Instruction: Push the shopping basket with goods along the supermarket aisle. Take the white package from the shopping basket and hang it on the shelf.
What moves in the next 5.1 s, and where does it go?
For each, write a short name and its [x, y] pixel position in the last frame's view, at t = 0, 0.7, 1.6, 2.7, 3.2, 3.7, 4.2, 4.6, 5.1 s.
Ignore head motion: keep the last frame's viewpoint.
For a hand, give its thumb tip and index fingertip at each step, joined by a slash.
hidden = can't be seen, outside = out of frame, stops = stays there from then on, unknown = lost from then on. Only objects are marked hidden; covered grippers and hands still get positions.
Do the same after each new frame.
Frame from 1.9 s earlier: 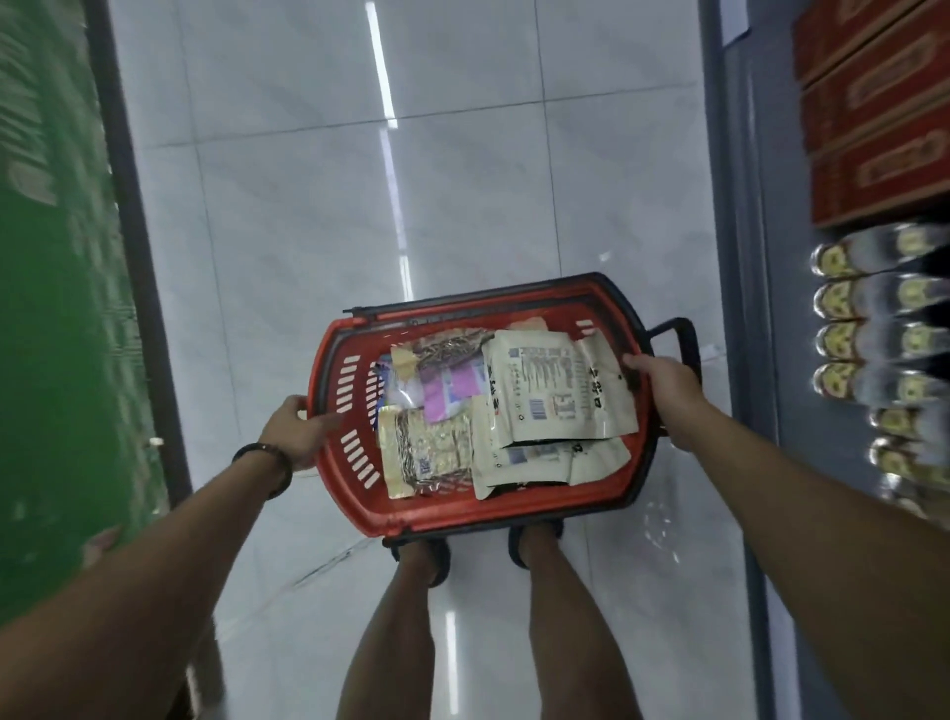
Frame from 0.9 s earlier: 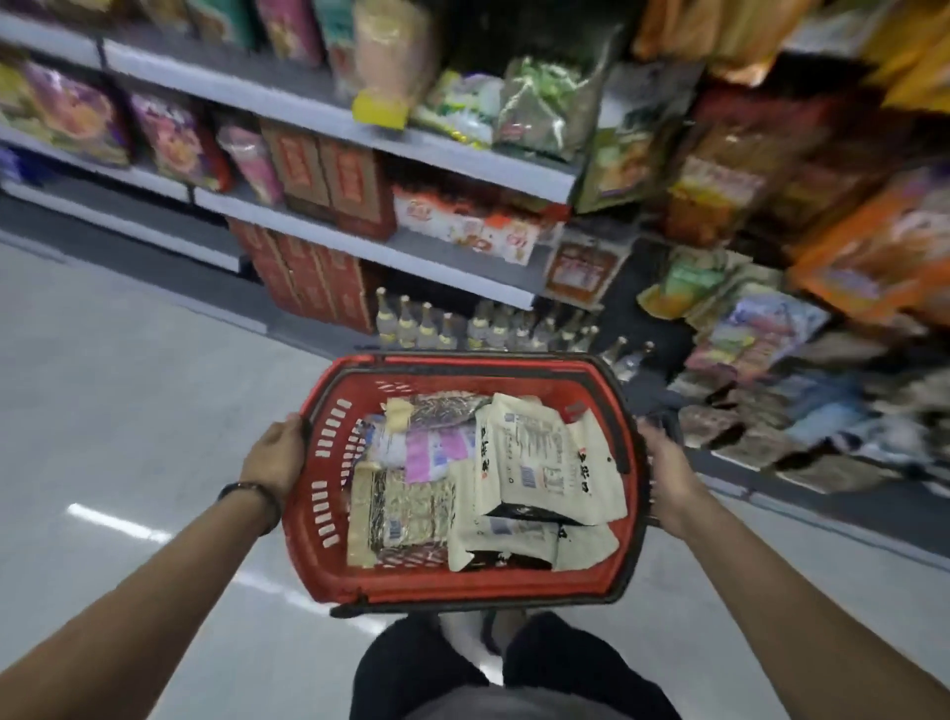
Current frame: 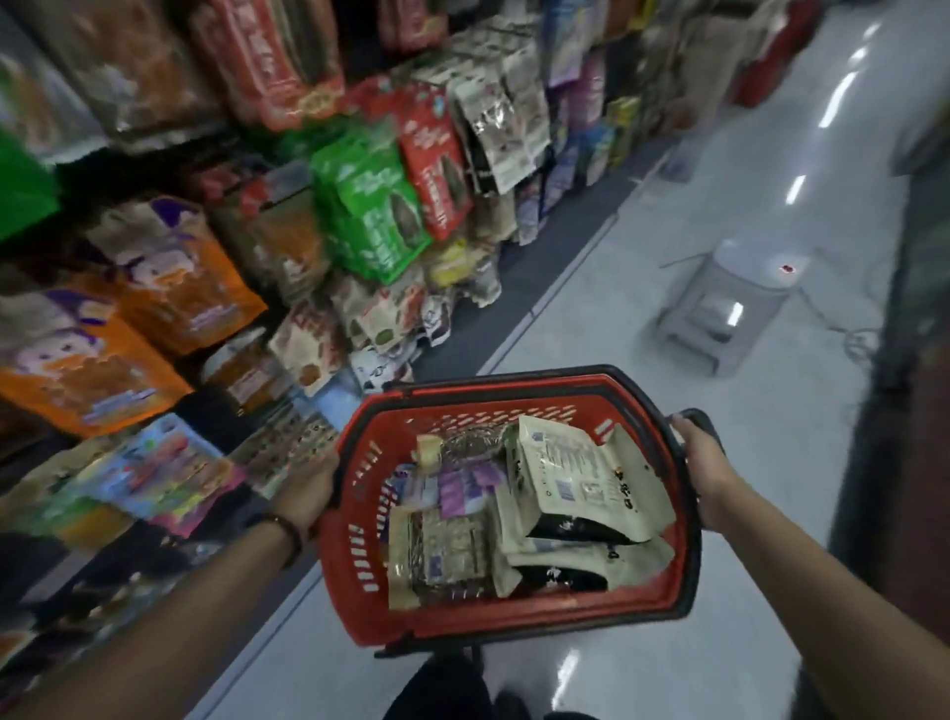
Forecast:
red shopping basket: [508, 512] [658, 309] [689, 162] [640, 126] [639, 151] [629, 218] [621, 238] [635, 211] [635, 211]
white snack package: [579, 482] [579, 482] [579, 482] [579, 482] [579, 482] [579, 482] [579, 482] [579, 482] [627, 220]
left hand: [337, 435]/[351, 467] [551, 236]/[543, 271] [611, 140]/[608, 165] [591, 147]/[593, 155] [615, 165]/[611, 184] [604, 239]/[598, 246] [598, 244]/[587, 261] [631, 211]/[634, 213] [625, 218]/[617, 229]
right hand: [670, 418]/[637, 448] [810, 270]/[786, 294] [775, 113]/[767, 134] [672, 72]/[667, 91] [642, 116]/[643, 122] [642, 188]/[642, 188] [631, 205]/[635, 211] [639, 198]/[644, 200] [631, 223]/[632, 228]

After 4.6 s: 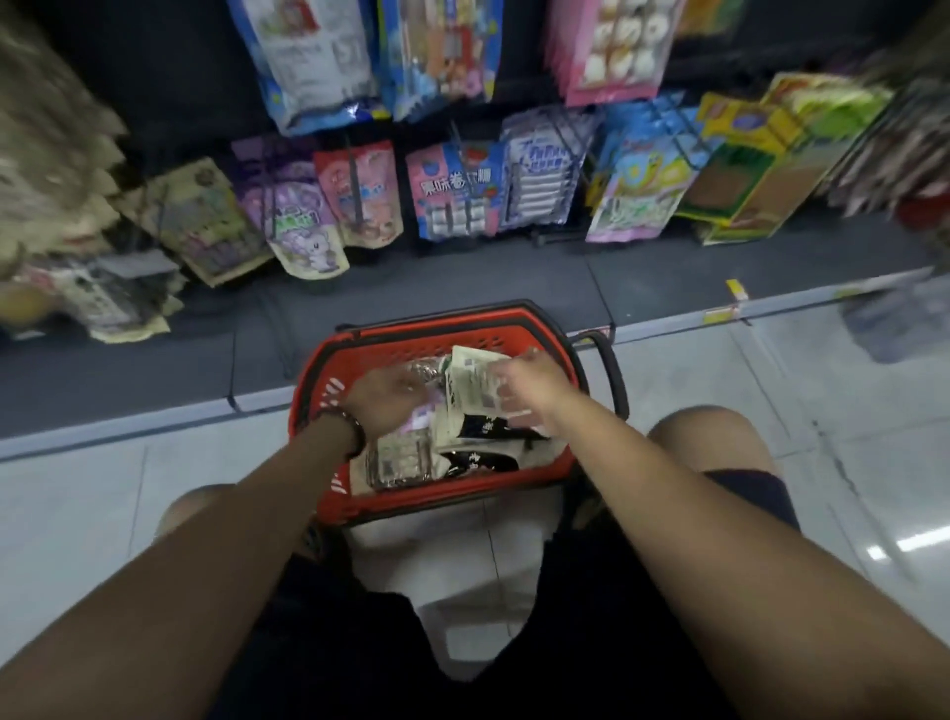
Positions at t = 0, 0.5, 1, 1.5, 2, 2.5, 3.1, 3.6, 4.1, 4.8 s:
white snack package: [487, 393] [500, 385] [498, 381] [486, 275] [373, 49] outside outside outside outside outside
left hand: [427, 390]/[427, 401] [478, 382]/[461, 388] [490, 360]/[470, 389] [448, 324]/[452, 326] [288, 2]/outside outside unknown
right hand: [489, 373]/[499, 386] [493, 402]/[495, 414] [505, 391]/[505, 412] [506, 280]/[498, 282] [409, 21]/[417, 10] outside outside unknown

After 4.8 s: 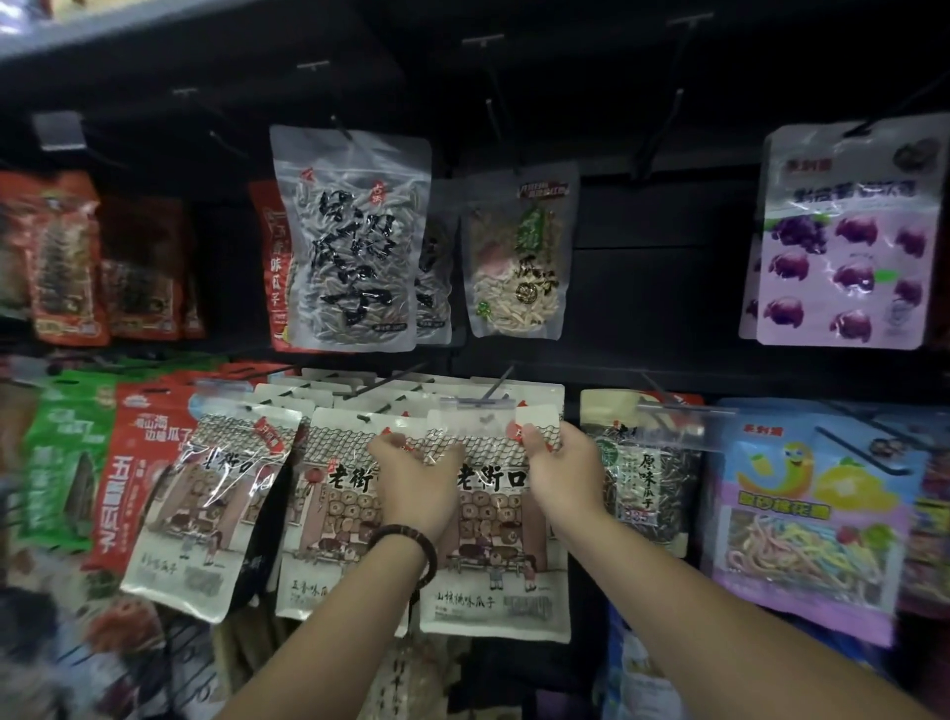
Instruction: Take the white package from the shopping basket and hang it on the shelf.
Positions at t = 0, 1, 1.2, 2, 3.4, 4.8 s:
white snack package: [494, 523] [499, 496] stops
left hand: [459, 438]/[411, 430] outside outside outside outside outside
right hand: [526, 419]/[528, 442] [628, 714]/[630, 683] outside outside outside outside

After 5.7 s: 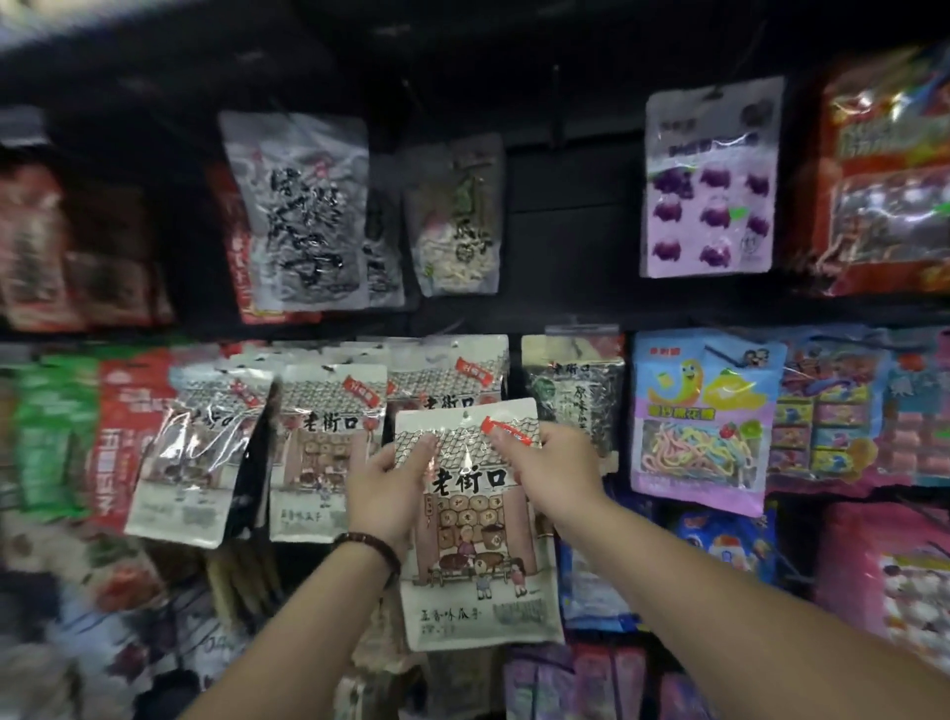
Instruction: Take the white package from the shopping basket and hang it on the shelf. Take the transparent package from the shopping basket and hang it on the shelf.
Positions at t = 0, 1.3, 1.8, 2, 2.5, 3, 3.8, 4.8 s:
white snack package: [475, 524] [442, 448] [444, 448] [447, 450] [434, 449] stops
left hand: [436, 425]/[388, 428] [398, 365]/[371, 398] [413, 372]/[386, 385] [422, 396]/[393, 392] outside outside outside outside
right hand: [493, 426]/[519, 467] [452, 360]/[483, 388] [460, 371]/[484, 399] [488, 390]/[506, 406] outside outside outside outside

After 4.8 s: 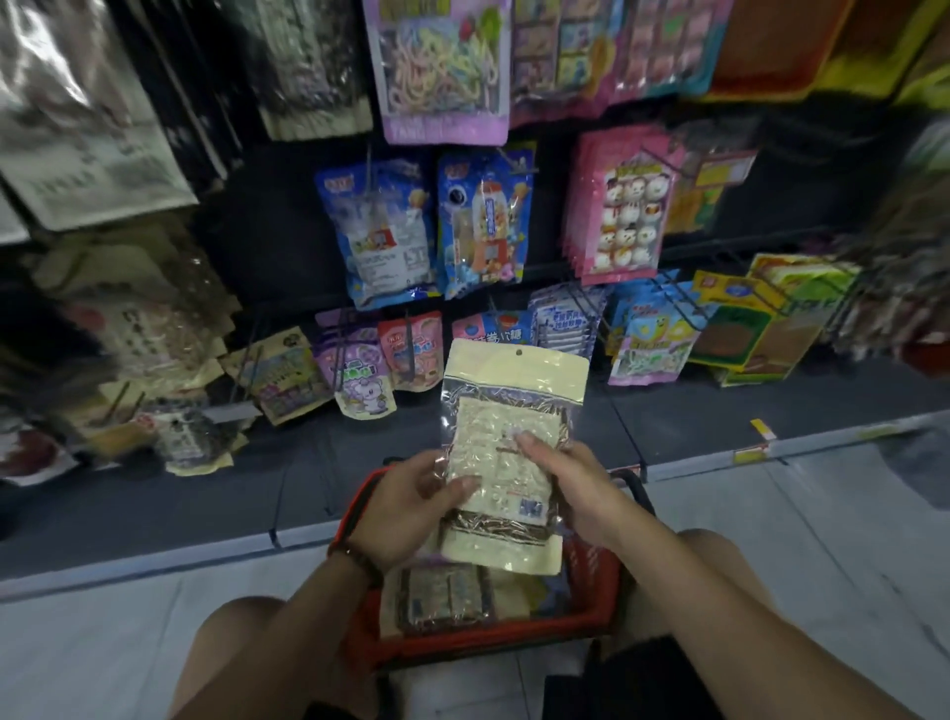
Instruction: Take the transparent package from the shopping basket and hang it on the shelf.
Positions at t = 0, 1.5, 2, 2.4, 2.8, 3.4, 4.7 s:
transparent sunflower seed package: [505, 456] [326, 285] [257, 74] [256, 27] [281, 47] [266, 7] hidden
left hand: [474, 486]/[471, 471] [279, 219]/[293, 220] outside outside outside [281, 35]/[237, 31] [440, 551]/[436, 552]
right hand: [506, 438]/[509, 460] [345, 180]/[356, 206] outside outside outside outside [501, 585]/[510, 582]

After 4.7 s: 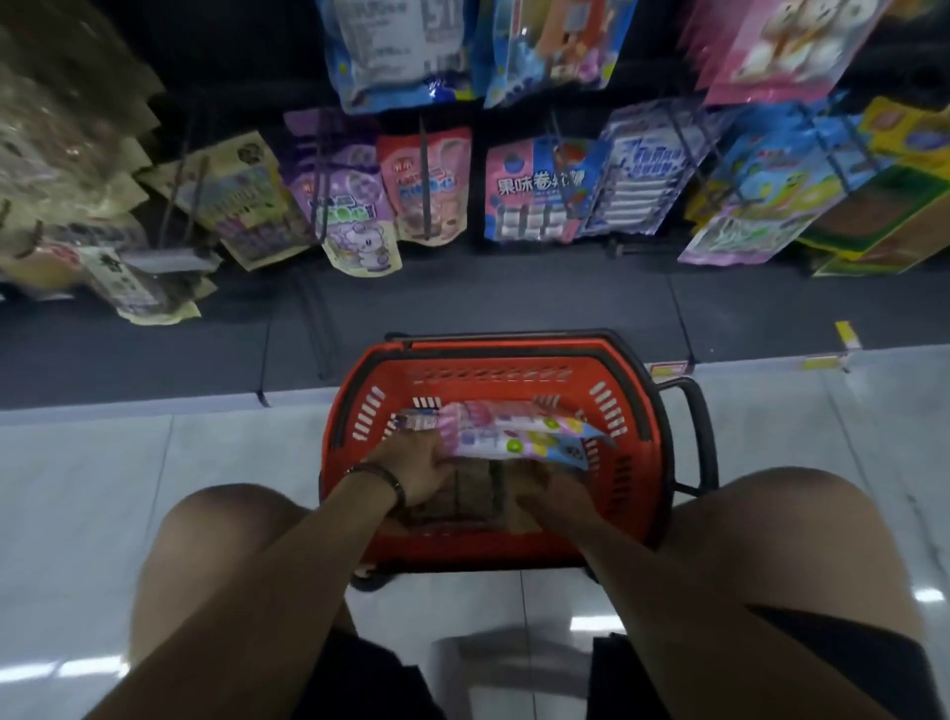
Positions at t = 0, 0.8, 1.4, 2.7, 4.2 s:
transparent sunflower seed package: [463, 494] [487, 448] [507, 466] [489, 346] hidden
left hand: [452, 461]/[447, 456] [454, 457]/[434, 416] [478, 493]/[474, 439] [424, 296]/[446, 282] unknown
right hand: [519, 493]/[528, 485] [530, 459]/[525, 434] [589, 415]/[551, 413] [563, 176]/[524, 210] unknown

